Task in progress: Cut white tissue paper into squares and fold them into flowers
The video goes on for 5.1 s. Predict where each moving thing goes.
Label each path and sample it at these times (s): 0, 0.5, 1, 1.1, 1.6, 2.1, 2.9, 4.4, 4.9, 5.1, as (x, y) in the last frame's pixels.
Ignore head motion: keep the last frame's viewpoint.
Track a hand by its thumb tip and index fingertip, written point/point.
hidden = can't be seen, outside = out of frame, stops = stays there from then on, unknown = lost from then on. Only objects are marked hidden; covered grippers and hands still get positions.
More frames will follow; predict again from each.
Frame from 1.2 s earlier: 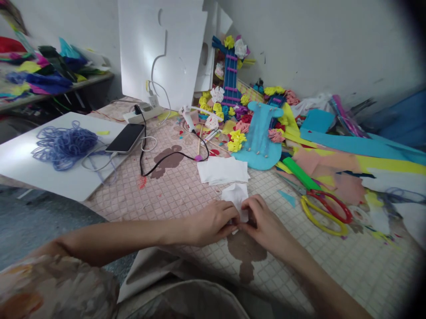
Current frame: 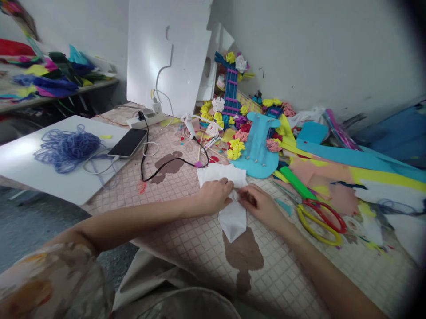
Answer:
small white tissue paper piece: (233, 217) (233, 216) (233, 215) (233, 215) (233, 216) (235, 216) (244, 203) (238, 208) stops
left hand: (230, 200)/(230, 192) (239, 195)/(235, 190) (240, 186)/(238, 198) (240, 188)/(237, 199) (239, 196)/(236, 199) (243, 197)/(239, 198) (232, 208)/(239, 198) (222, 214)/(224, 215) stops
right hand: (243, 200)/(238, 197) (240, 200)/(245, 199) (243, 204)/(245, 201) (243, 204)/(246, 202) (243, 203)/(247, 203) (246, 198)/(249, 200) (259, 193)/(260, 195) (257, 221)/(249, 220) (256, 221)/(250, 219) (257, 224)/(250, 219)

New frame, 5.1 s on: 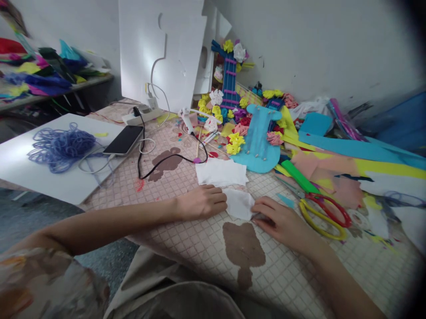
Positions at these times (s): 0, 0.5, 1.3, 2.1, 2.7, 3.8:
small white tissue paper piece: (239, 204) (239, 202) (240, 199) (238, 202) (238, 202) (225, 196)
left hand: (225, 209)/(222, 210) (225, 206)/(225, 206) (225, 204)/(225, 206) (225, 206)/(225, 203) (225, 208)/(222, 205) (228, 178)/(232, 179)
right hand: (258, 220)/(251, 215) (257, 215)/(250, 213) (257, 214)/(251, 212) (257, 214)/(256, 215) (255, 214)/(255, 216) (229, 211)/(230, 209)

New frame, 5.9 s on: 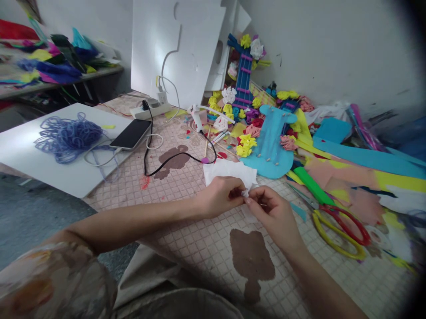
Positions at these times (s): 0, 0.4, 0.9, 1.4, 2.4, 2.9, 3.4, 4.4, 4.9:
small white tissue paper piece: (246, 195) (249, 206) (251, 200) (240, 197) (238, 198) (245, 196) (243, 196) (243, 198) (246, 192)
left hand: (242, 199)/(242, 197) (247, 198)/(244, 198) (249, 180)/(242, 191) (240, 187)/(235, 188) (243, 187)/(238, 186) (244, 183)/(237, 183) (244, 183)/(238, 182) (246, 185)/(237, 183) (243, 180)/(235, 180)
right hand: (247, 199)/(249, 201) (252, 197)/(253, 202) (262, 195)/(261, 196) (249, 203)/(247, 203) (243, 205)/(245, 208) (254, 198)/(254, 198) (252, 200)/(251, 199) (254, 197)/(256, 205) (259, 196)/(260, 201)

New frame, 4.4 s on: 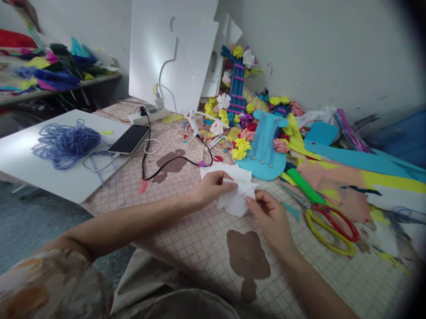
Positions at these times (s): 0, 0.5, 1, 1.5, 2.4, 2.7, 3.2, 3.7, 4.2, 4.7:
small white tissue paper piece: (238, 199) (241, 193) (234, 206) (238, 204) (232, 212) (235, 202) (234, 205) (236, 214) (232, 220) (235, 216)
left hand: (240, 186)/(232, 185) (237, 182)/(230, 182) (241, 191)/(238, 191) (240, 186)/(236, 188) (238, 198)/(245, 197) (241, 189)/(239, 191) (246, 192)/(240, 192) (247, 198)/(242, 199) (240, 198)/(244, 200) (243, 198)/(247, 199)
right hand: (248, 198)/(250, 206) (253, 196)/(254, 201) (243, 205)/(248, 211) (251, 197)/(252, 194) (244, 204)/(246, 209) (255, 198)/(258, 187) (254, 196)/(251, 190) (257, 191)/(252, 190) (237, 207)/(247, 204) (247, 201)/(249, 206)

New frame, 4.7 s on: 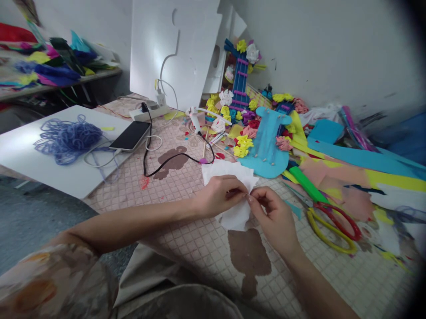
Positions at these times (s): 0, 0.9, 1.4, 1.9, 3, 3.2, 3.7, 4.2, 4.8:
left hand: (245, 195)/(249, 196) (246, 191)/(244, 192) (245, 190)/(242, 191) (245, 189)/(241, 191) (243, 189)/(240, 185) (240, 190)/(244, 189) (244, 193)/(246, 188) (240, 191)/(244, 187) (241, 193)/(244, 184)
right hand: (249, 198)/(251, 203) (254, 194)/(256, 200) (252, 195)/(254, 197) (252, 196)/(254, 199) (251, 196)/(256, 197) (253, 197)/(257, 186) (252, 198)/(250, 187) (250, 199)/(252, 186) (249, 199)/(255, 185)

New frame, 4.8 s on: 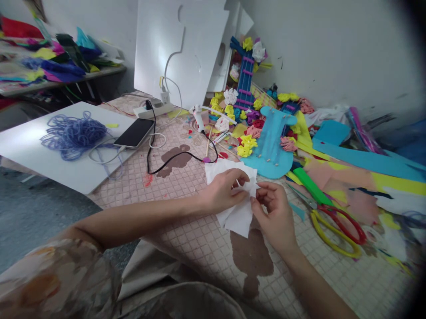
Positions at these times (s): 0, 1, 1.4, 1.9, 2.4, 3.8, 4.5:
small white tissue paper piece: (239, 214) (235, 203) (236, 203) (236, 205) stops
left hand: (244, 193)/(248, 184) (245, 187)/(247, 180) (244, 187)/(245, 187) (243, 189)/(248, 187) (243, 190)/(250, 190) (245, 192)/(251, 192) (245, 194)/(252, 193)
right hand: (253, 200)/(259, 185) (260, 196)/(264, 184) (256, 196)/(256, 198) (253, 196)/(252, 198) (264, 196)/(266, 192) (264, 196)/(265, 195) (265, 197)/(263, 195)

